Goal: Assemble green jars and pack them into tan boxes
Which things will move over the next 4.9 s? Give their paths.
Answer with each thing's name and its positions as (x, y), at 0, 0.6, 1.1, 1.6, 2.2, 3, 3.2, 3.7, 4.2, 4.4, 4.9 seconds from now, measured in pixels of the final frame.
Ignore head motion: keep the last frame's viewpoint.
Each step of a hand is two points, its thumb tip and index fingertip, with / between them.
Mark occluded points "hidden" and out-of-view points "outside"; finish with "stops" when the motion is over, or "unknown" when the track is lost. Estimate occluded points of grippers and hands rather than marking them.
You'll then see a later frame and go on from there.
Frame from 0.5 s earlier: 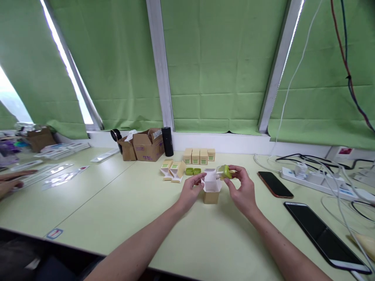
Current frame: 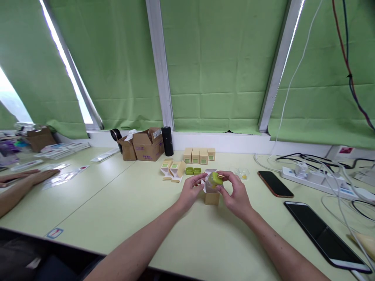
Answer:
clear jar with green lid: (214, 180) (213, 186) (211, 190) (211, 191) (212, 190) (212, 190) (212, 190) (212, 190) hidden hidden hidden
left hand: (206, 185)/(208, 175) (204, 186)/(208, 175) (205, 186)/(208, 175) (205, 186)/(208, 175) (206, 185)/(208, 175) (211, 185)/(206, 177) (211, 185)/(204, 177) (211, 186)/(204, 177) (211, 186)/(204, 177) (210, 186)/(204, 176) (210, 186)/(206, 182)
right hand: (220, 187)/(218, 176) (217, 192)/(215, 184) (216, 186)/(214, 188) (215, 186)/(213, 189) (222, 179)/(219, 180) (222, 182)/(221, 177) (221, 182)/(221, 177) (218, 183)/(219, 177) (214, 185)/(217, 178) stops

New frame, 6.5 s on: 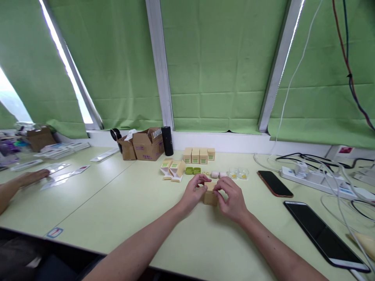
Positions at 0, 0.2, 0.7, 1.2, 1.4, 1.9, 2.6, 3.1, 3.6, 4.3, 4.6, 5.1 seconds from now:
small tan box: (211, 195) (211, 195) (211, 194) (210, 192) (211, 192) (210, 190) (212, 191) (214, 159) (213, 159) (212, 156) stops
left hand: (209, 186)/(208, 181) (208, 188)/(208, 182) (208, 190)/(209, 181) (204, 180)/(203, 176) (205, 182)/(205, 177) (202, 184)/(203, 175) (212, 190)/(222, 178) (214, 160)/(220, 152) (216, 167)/(219, 160) (220, 170)/(220, 160) (220, 168)/(218, 159) (219, 168)/(217, 155)
right hand: (217, 193)/(216, 195) (217, 194)/(217, 196) (218, 195)/(217, 195) (220, 189)/(217, 179) (219, 194)/(214, 181) (224, 192)/(224, 188) stops

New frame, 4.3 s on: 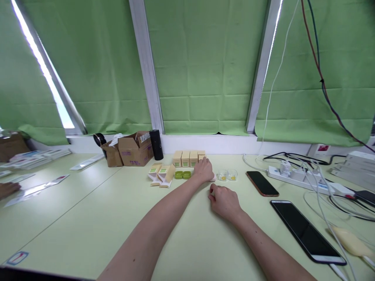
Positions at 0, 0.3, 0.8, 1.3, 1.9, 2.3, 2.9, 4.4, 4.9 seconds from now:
green jar lid: (187, 175) (187, 175) (187, 175) (187, 175) (187, 175) (187, 176) (192, 182) (198, 186) (198, 183)
left hand: (210, 173)/(210, 164) (210, 172)/(208, 162) (209, 171)/(207, 158) (189, 176)/(192, 172) (181, 181)/(182, 181) (184, 181)/(184, 180) (184, 188)/(187, 191) (193, 191)/(196, 181) (195, 189)/(194, 182)
right hand: (213, 196)/(213, 194) (213, 196)/(213, 194) (213, 196)/(212, 194) (213, 196)/(212, 194) (213, 197)/(213, 195) (213, 196)/(213, 195) (210, 196)/(208, 191) (203, 192)/(203, 179) (203, 193)/(203, 177)

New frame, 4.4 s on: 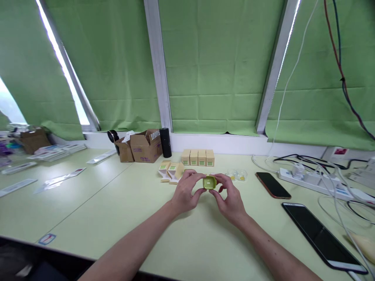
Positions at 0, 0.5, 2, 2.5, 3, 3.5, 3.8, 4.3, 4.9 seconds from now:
green jar lid: (209, 183) (209, 180) (209, 187) (198, 175) (198, 177) (196, 174) (199, 178) (204, 182) (205, 183)
small gold ring handle: (206, 175) (206, 175) (206, 175) (206, 175) (206, 180) (206, 185) (207, 189) (213, 180) (212, 182)
left hand: (203, 188)/(207, 178) (205, 185)/(205, 179) (206, 192)/(213, 180) (201, 181)/(196, 171) (201, 185)/(195, 172) (200, 181)/(193, 170) (202, 184)/(196, 173) (205, 190)/(201, 176) (205, 191)/(202, 177)
right hand: (213, 189)/(213, 176) (214, 190)/(213, 175) (210, 187)/(209, 180) (216, 189)/(209, 185) (209, 183)/(203, 179) (213, 190)/(208, 191) (210, 187)/(206, 185) (217, 177)/(215, 182) (212, 183)/(214, 181)

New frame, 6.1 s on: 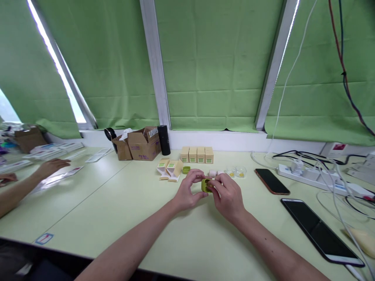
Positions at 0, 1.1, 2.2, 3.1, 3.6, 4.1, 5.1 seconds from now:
left hand: (208, 195)/(207, 178) (209, 196)/(208, 180) (204, 182)/(204, 184) (202, 182)/(202, 185) (202, 182)/(202, 185) (201, 180)/(200, 185) (205, 187)/(208, 175)
right hand: (213, 184)/(209, 185) (213, 185)/(207, 187) (214, 187)/(208, 176) (214, 187)/(208, 178) (213, 187)/(208, 177) (214, 187)/(209, 176) (213, 187)/(205, 181)

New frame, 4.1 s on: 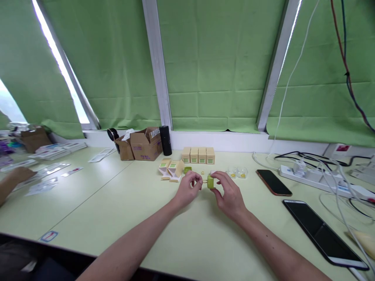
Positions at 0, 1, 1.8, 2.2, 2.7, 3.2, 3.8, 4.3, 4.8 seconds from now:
green jar lid: (210, 183) (209, 182) (208, 182) (208, 181) (209, 179) (212, 178) (208, 182) (199, 176) (200, 176)
small gold ring handle: (205, 182) hidden hidden hidden hidden (209, 178) (205, 180) (195, 176) hidden
left hand: (203, 180)/(202, 185) (206, 187)/(209, 175) (205, 187)/(208, 175) (206, 187)/(208, 175) (205, 186)/(207, 171) (203, 185)/(207, 171) (208, 188)/(209, 176) (204, 184)/(199, 171) (205, 185)/(198, 172)
right hand: (215, 187)/(210, 177) (214, 187)/(206, 181) (214, 187)/(205, 182) (213, 187)/(205, 183) (214, 186)/(207, 180) (219, 175)/(214, 180) (218, 175)/(216, 183) (227, 178)/(223, 173) (225, 175)/(222, 173)

